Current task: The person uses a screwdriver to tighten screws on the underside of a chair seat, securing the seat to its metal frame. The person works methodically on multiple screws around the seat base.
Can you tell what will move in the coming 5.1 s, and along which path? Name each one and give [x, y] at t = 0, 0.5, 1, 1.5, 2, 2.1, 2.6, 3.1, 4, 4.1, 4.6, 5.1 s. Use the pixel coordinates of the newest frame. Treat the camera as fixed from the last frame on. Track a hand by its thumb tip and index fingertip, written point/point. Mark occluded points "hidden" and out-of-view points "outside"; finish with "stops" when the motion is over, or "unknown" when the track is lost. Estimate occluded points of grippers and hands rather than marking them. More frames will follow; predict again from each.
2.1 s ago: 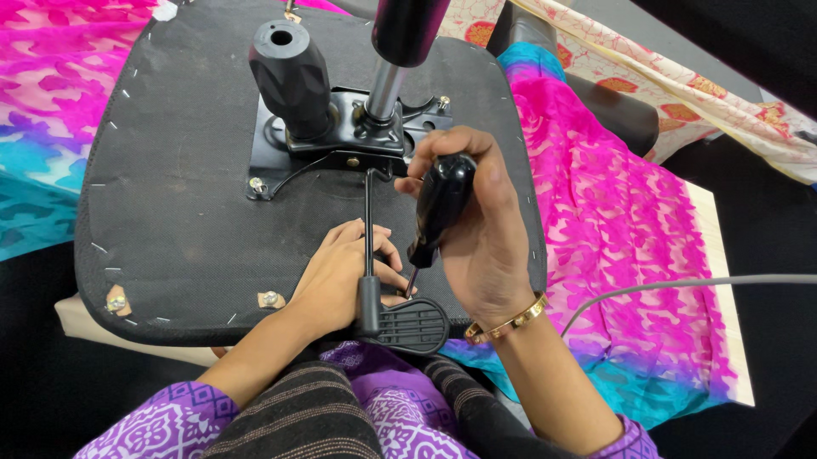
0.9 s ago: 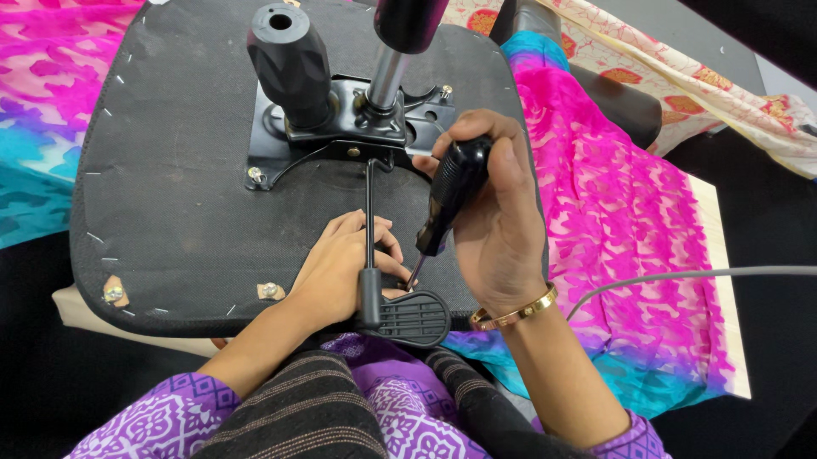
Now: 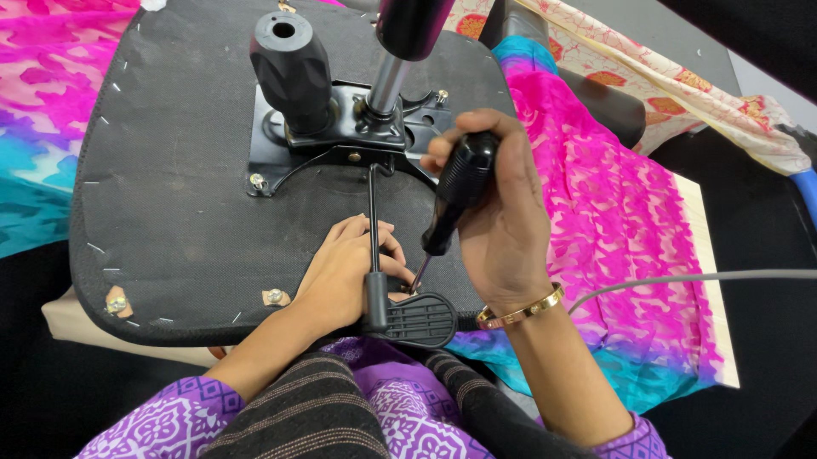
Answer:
black-handled screwdriver: [451, 204] [447, 204] [442, 208] [440, 204] [437, 209] [436, 210] [432, 211] [446, 212] [446, 224] [439, 223] [454, 232] [438, 225]
left hand: [409, 301]/[406, 283] [409, 301]/[408, 284] [408, 299]/[405, 282] [407, 297]/[406, 281] [409, 297]/[406, 280] [409, 297]/[406, 279] [411, 299]/[406, 280] [410, 298]/[407, 281] [406, 302]/[403, 283] [405, 302]/[402, 283] [406, 301]/[404, 282] [378, 278]/[380, 245]
right hand: [512, 144]/[466, 132] [506, 141]/[463, 130] [503, 140]/[453, 139] [494, 147]/[442, 140] [498, 141]/[451, 154] [481, 152]/[448, 157] [482, 156]/[440, 150] [510, 147]/[455, 166] [489, 152]/[449, 194] [481, 156]/[441, 186] [503, 155]/[465, 213] [471, 176]/[430, 185]

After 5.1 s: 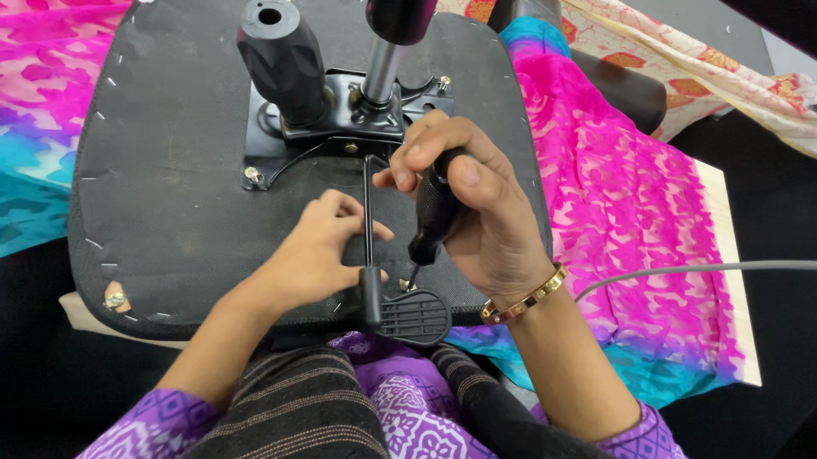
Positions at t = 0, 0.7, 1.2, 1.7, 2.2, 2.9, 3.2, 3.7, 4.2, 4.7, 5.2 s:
black-handled screwdriver: [433, 217] [469, 215] [448, 208] [457, 208] [452, 217] [411, 239] [439, 224] [447, 222] [454, 234] [443, 224] [448, 224]
small metal screw: [406, 284] [415, 292] [420, 294] hidden hidden hidden hidden hidden hidden hidden hidden
left hand: [381, 272]/[384, 239] [416, 285]/[413, 280] [421, 282]/[419, 286] [415, 295]/[410, 291] [424, 284]/[420, 292] [423, 267]/[416, 268] [417, 272]/[412, 273] [415, 287]/[414, 289] [429, 278]/[405, 280] [417, 280]/[412, 280] [424, 268]/[401, 273]
right hand: [466, 167]/[425, 177] [510, 173]/[451, 167] [473, 168]/[415, 167] [504, 147]/[431, 148] [507, 127]/[456, 184] [447, 183]/[408, 200] [496, 157]/[446, 169] [523, 158]/[462, 168] [499, 162]/[477, 168] [503, 166]/[466, 172] [490, 164]/[483, 162]

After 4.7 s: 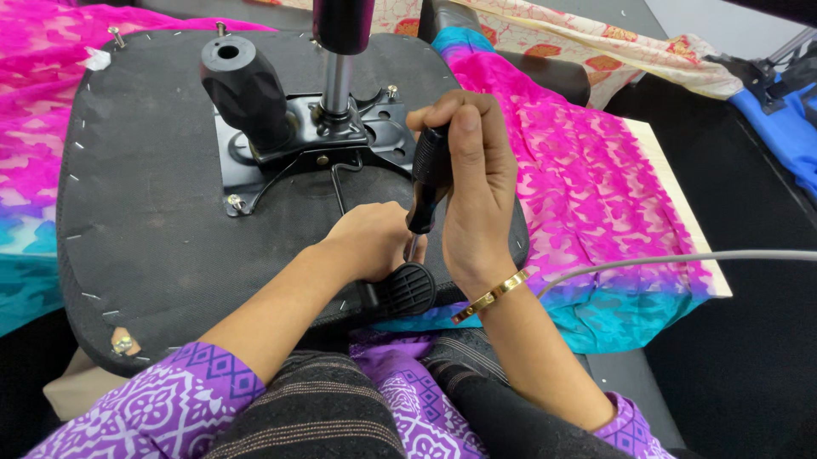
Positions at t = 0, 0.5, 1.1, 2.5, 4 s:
black-handled screwdriver: [428, 182] [431, 184] [436, 181] [412, 195] [423, 182]
left hand: [412, 260]/[406, 262] [415, 248]/[394, 259] [413, 251]/[392, 259] [400, 263]/[399, 266] [412, 242]/[388, 256]
right hand: [467, 117]/[436, 132] [456, 120]/[449, 122] [488, 113]/[449, 128] [430, 143]/[412, 139] [440, 113]/[424, 119]

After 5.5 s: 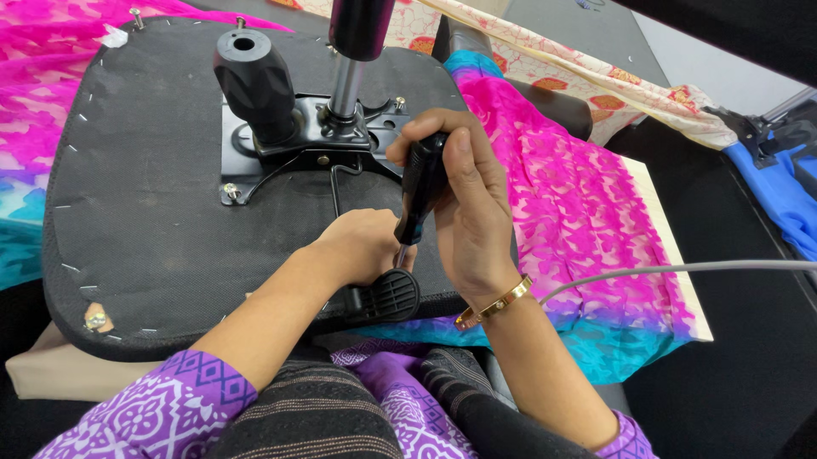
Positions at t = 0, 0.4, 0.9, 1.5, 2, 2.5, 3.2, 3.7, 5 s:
left hand: [408, 257]/[388, 262] [410, 255]/[388, 264] [409, 254]/[388, 265] [400, 260]/[392, 267] [400, 261]/[390, 271] [395, 270]/[395, 274] [396, 268]/[398, 272] [405, 266]/[400, 265] [401, 275]/[398, 275]
right hand: [463, 134]/[417, 135] [459, 132]/[437, 134] [483, 133]/[442, 132] [480, 129]/[441, 122] [433, 145]/[431, 125] [451, 144]/[412, 131] [431, 150]/[403, 130] [467, 148]/[406, 167] [441, 145]/[409, 147]

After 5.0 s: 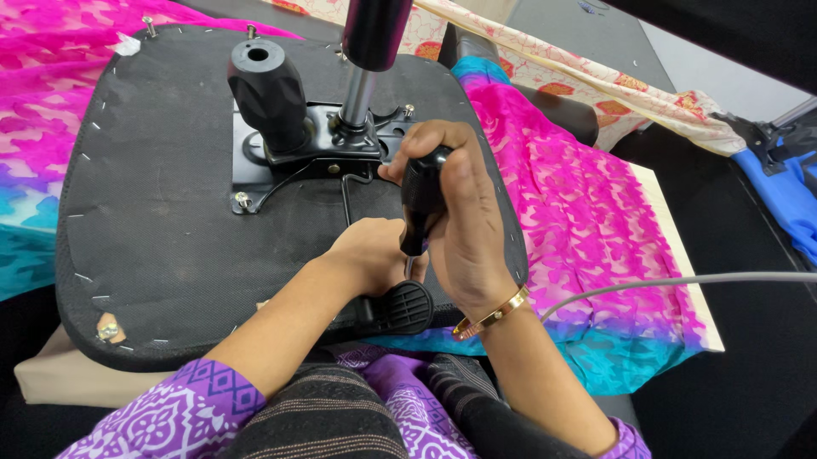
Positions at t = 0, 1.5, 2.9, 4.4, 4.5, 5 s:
black-handled screwdriver: [420, 205] [432, 223] [457, 233] [520, 247] [502, 251] [413, 248]
left hand: [408, 282]/[405, 283] [413, 282]/[405, 280] [415, 280]/[402, 276] [393, 277]/[402, 276] stops
right hand: [454, 158]/[421, 159] [455, 191]/[429, 189] [490, 144]/[469, 206] [599, 223]/[603, 222] [573, 229]/[577, 227] [430, 258]/[433, 243]

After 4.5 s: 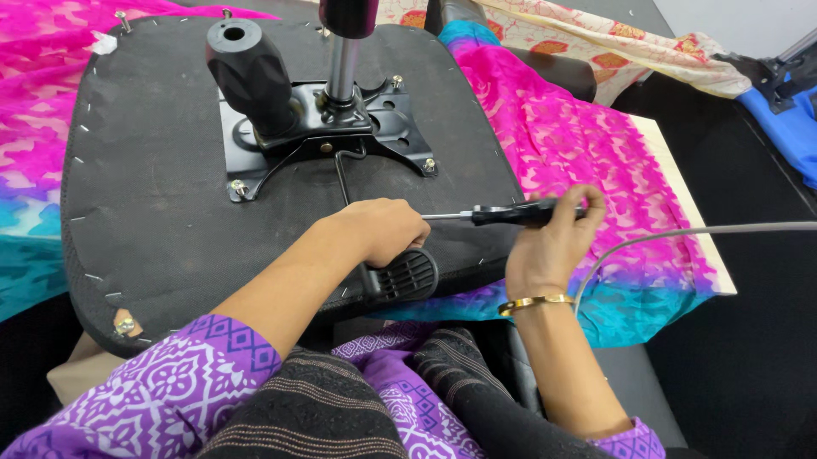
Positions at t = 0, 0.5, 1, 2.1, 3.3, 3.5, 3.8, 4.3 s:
black-handled screwdriver: [508, 214] [419, 221] [431, 221] stops
left hand: [403, 250]/[411, 248] [403, 247]/[409, 246] [413, 225]/[416, 224] stops
right hand: [577, 184]/[582, 181] [437, 229]/[439, 214] [421, 267]/[431, 243] [423, 263]/[422, 260] [419, 262]/[427, 271] [418, 264]/[426, 270] [415, 263]/[424, 270] [415, 264]/[418, 238]

